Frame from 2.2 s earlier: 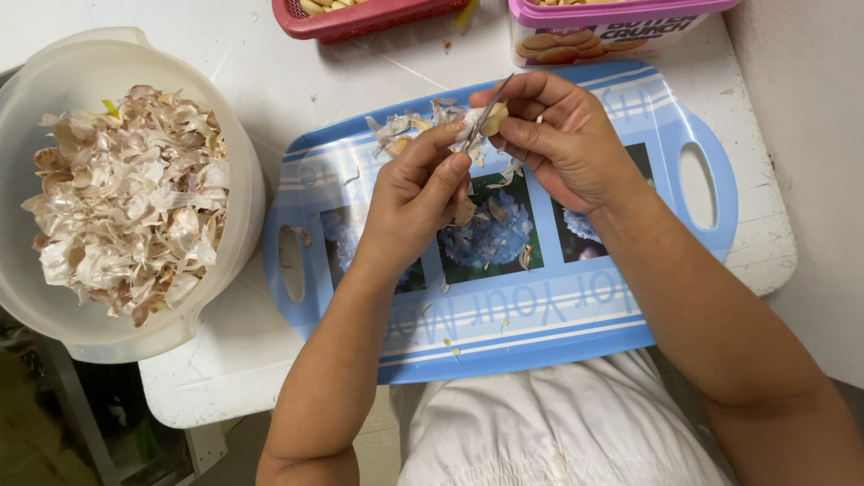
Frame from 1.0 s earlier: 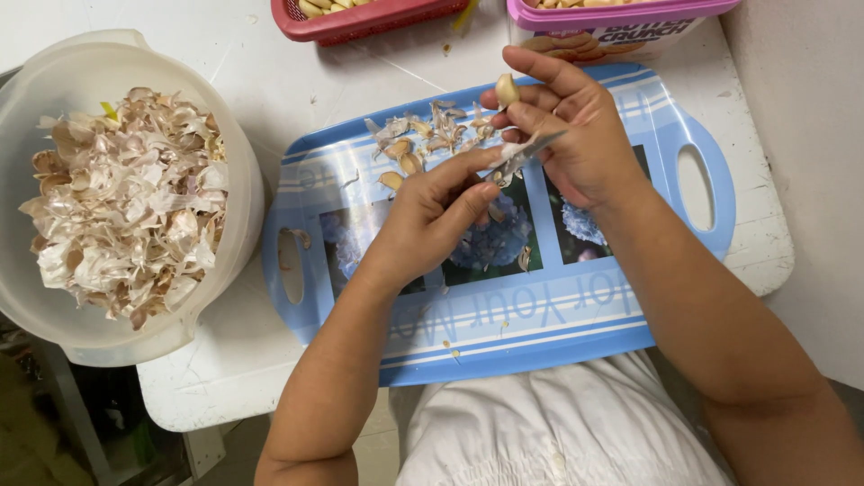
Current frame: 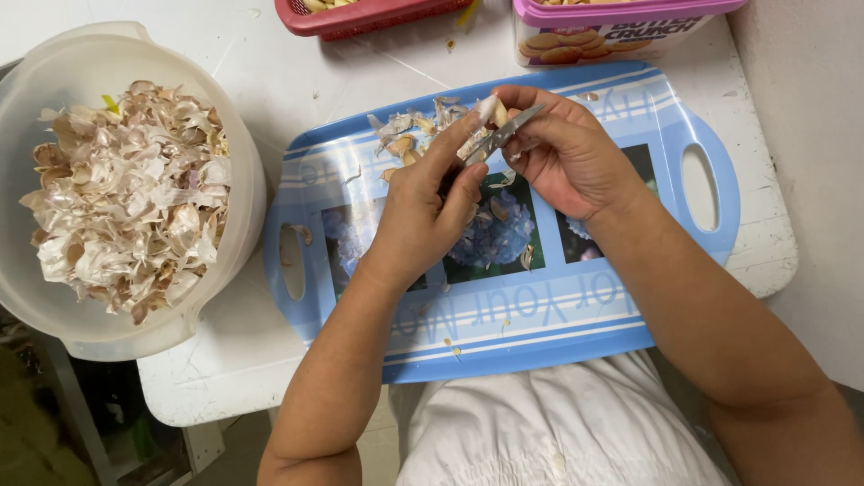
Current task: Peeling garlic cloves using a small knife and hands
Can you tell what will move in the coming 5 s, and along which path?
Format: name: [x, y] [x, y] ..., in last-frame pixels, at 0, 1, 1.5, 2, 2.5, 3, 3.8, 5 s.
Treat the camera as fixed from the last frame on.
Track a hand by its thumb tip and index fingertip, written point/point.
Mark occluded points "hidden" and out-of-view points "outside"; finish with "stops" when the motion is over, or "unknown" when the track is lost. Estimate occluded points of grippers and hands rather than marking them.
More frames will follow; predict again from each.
small knife: [491, 142] [489, 137] [491, 132] [436, 112] [485, 139] [488, 133] [464, 125] [488, 136]
garlic clove: [495, 112] [497, 119] [500, 119] [505, 107] [500, 112] [499, 118] [510, 93] [497, 103]
left hand: [479, 171]/[478, 109] [477, 168]/[477, 114] [474, 167]/[483, 115] [434, 144]/[426, 95] [479, 168]/[476, 110] [471, 167]/[480, 114] [457, 156]/[459, 109] [477, 166]/[472, 109]
right hand: [511, 131]/[497, 96] [492, 134]/[498, 111] [489, 130]/[506, 119] [503, 120]/[518, 105] [494, 116]/[501, 105] [489, 122]/[501, 110] [521, 94]/[521, 78] [500, 128]/[523, 74]

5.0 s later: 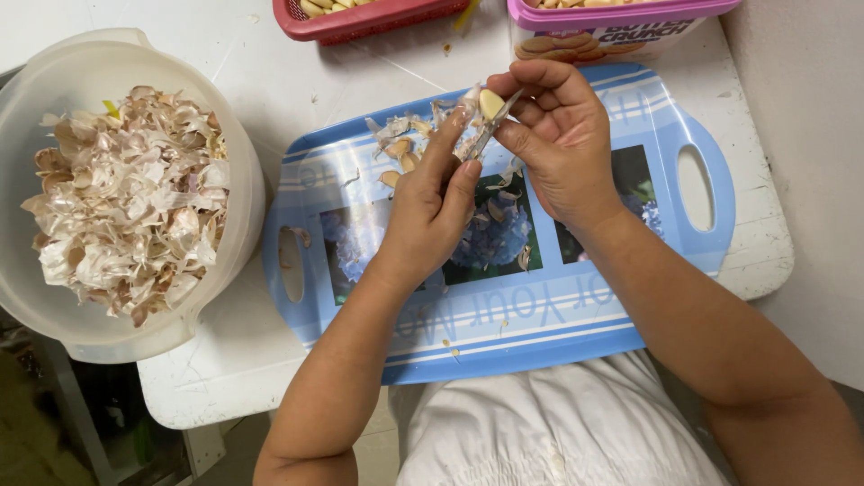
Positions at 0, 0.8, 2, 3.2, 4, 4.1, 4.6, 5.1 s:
small knife: [483, 136] [481, 130] [474, 130] [476, 136] [465, 127] [471, 132] [474, 133] [454, 128]
left hand: [472, 166]/[467, 110] [468, 166]/[473, 116] [463, 161]/[467, 116] [471, 165]/[475, 116] [459, 158]/[461, 107] [468, 164]/[469, 108] [462, 165]/[475, 110] [434, 155]/[452, 136]
right hand: [494, 128]/[516, 74] [497, 125]/[515, 70] [490, 125]/[510, 72] [497, 117]/[516, 73] [508, 112]/[505, 70] [507, 112]/[505, 69] [498, 118]/[504, 74] [578, 18]/outside

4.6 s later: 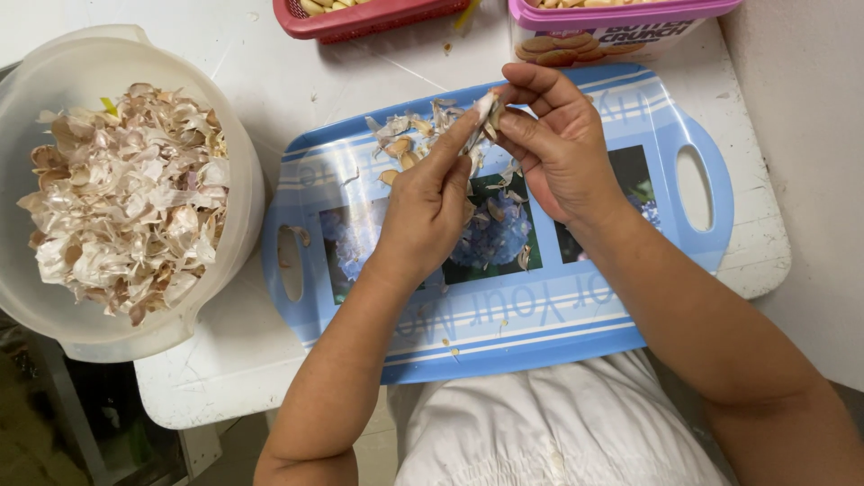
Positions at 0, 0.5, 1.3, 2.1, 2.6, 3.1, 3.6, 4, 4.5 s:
small knife: [477, 132] [457, 127] [413, 125] [465, 139] [467, 132] [461, 125] [466, 127] [416, 109] [451, 115]
left hand: [464, 164]/[478, 109] [436, 154]/[455, 135] [402, 147]/[421, 135] [458, 162]/[465, 116] [459, 160]/[461, 128] [450, 153]/[457, 128] [458, 157]/[463, 128] [417, 135]/[415, 104] [445, 149]/[446, 104]
right hand: [501, 117]/[507, 73] [582, 18]/outside [448, 175]/[443, 159] [469, 133]/[489, 116] [465, 132]/[483, 129] [463, 140]/[479, 125] [483, 120]/[492, 116] [481, 145]/[476, 120] [486, 131]/[486, 95]

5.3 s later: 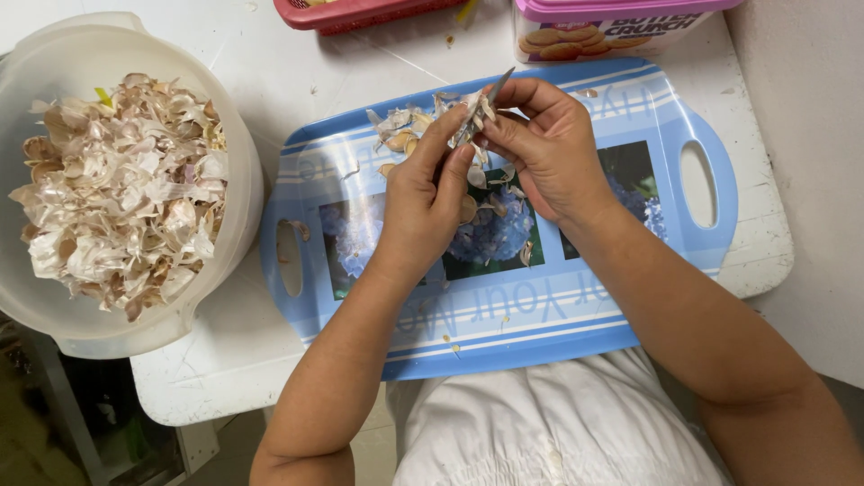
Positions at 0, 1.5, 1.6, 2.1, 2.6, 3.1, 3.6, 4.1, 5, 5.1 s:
small knife: [473, 121] [488, 131] [487, 130] [479, 120] [472, 117] [478, 119] [473, 117] [471, 118] [471, 105] [472, 108]
right hand: [483, 121]/[490, 96] [494, 107]/[497, 100] [498, 102]/[494, 97] [492, 108]/[492, 99] [494, 109]/[492, 101] [496, 107]/[497, 101] [493, 110]/[492, 102] [491, 114]/[488, 108] [483, 119]/[487, 92] [483, 123]/[490, 92]

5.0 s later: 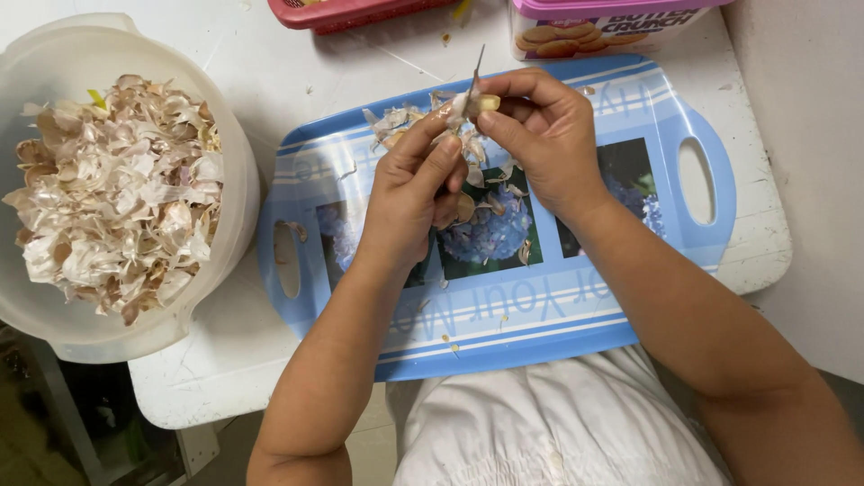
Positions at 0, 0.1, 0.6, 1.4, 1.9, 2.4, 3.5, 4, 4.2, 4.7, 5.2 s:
small knife: [467, 103] [467, 106] [417, 86] [458, 105] [487, 123] [476, 123] [460, 110] [437, 98] [435, 100] [343, 64] [391, 80]
garlic clove: [486, 104] [486, 104] [505, 85] [503, 87] [494, 97] [491, 97] [483, 102] [489, 95] [536, 34] hidden hidden
garlic clove: [408, 148] [408, 148] [408, 148] [408, 148] [408, 148] [408, 148] [408, 148] [408, 148] [408, 148] [408, 148] [434, 133]
left hand: [454, 143]/[460, 110] [456, 144]/[460, 106] [414, 129]/[414, 90] [450, 145]/[452, 103] [471, 158]/[473, 103] [463, 155]/[475, 110] [452, 147]/[457, 98] [431, 138]/[427, 89] [426, 139]/[428, 94] [344, 97]/[350, 77] [393, 116]/[385, 70]
right hand: [479, 117]/[483, 90] [479, 121]/[485, 89] [510, 95]/[506, 66] [514, 87]/[501, 57] [502, 102]/[497, 77] [501, 105]/[490, 79] [487, 116]/[488, 78] [497, 95]/[492, 71] [545, 40]/[550, 8] [442, 118]/[425, 103] [428, 149]/[425, 122]

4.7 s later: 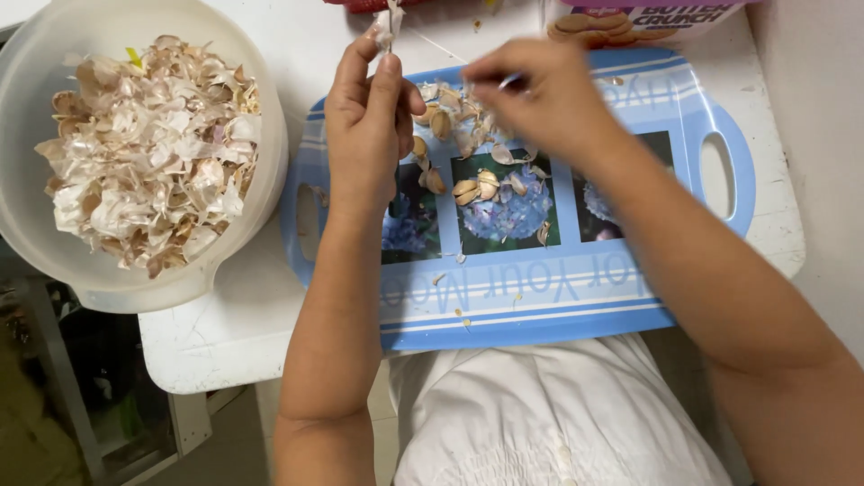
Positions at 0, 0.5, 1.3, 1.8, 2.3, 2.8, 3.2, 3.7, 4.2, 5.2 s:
small knife: [391, 27] [436, 46] [518, 91] [532, 83] [513, 103] [461, 88] [439, 88] [501, 112] [499, 110] [459, 98]
garlic clove: [440, 124] [470, 106] [525, 82] [542, 77] [521, 97] [513, 101] [520, 90] [496, 103] [499, 103] [485, 106]
left hand: [389, 60]/[396, 43] [435, 83]/[431, 37] [507, 123]/[509, 64] [524, 120]/[527, 77] [504, 138]/[505, 102] [458, 125]/[456, 99] [442, 124]/[439, 95] [494, 144]/[482, 100] [491, 142]/[485, 100] [459, 126]/[457, 100]
right hand: [478, 93]/[462, 77] [464, 121]/[463, 94] [511, 92]/[528, 81] [534, 88]/[548, 90] [522, 111]/[530, 105] [500, 119]/[524, 89] [510, 109]/[513, 73] [497, 120]/[496, 89] [498, 124]/[503, 96] [513, 96]/[507, 92]

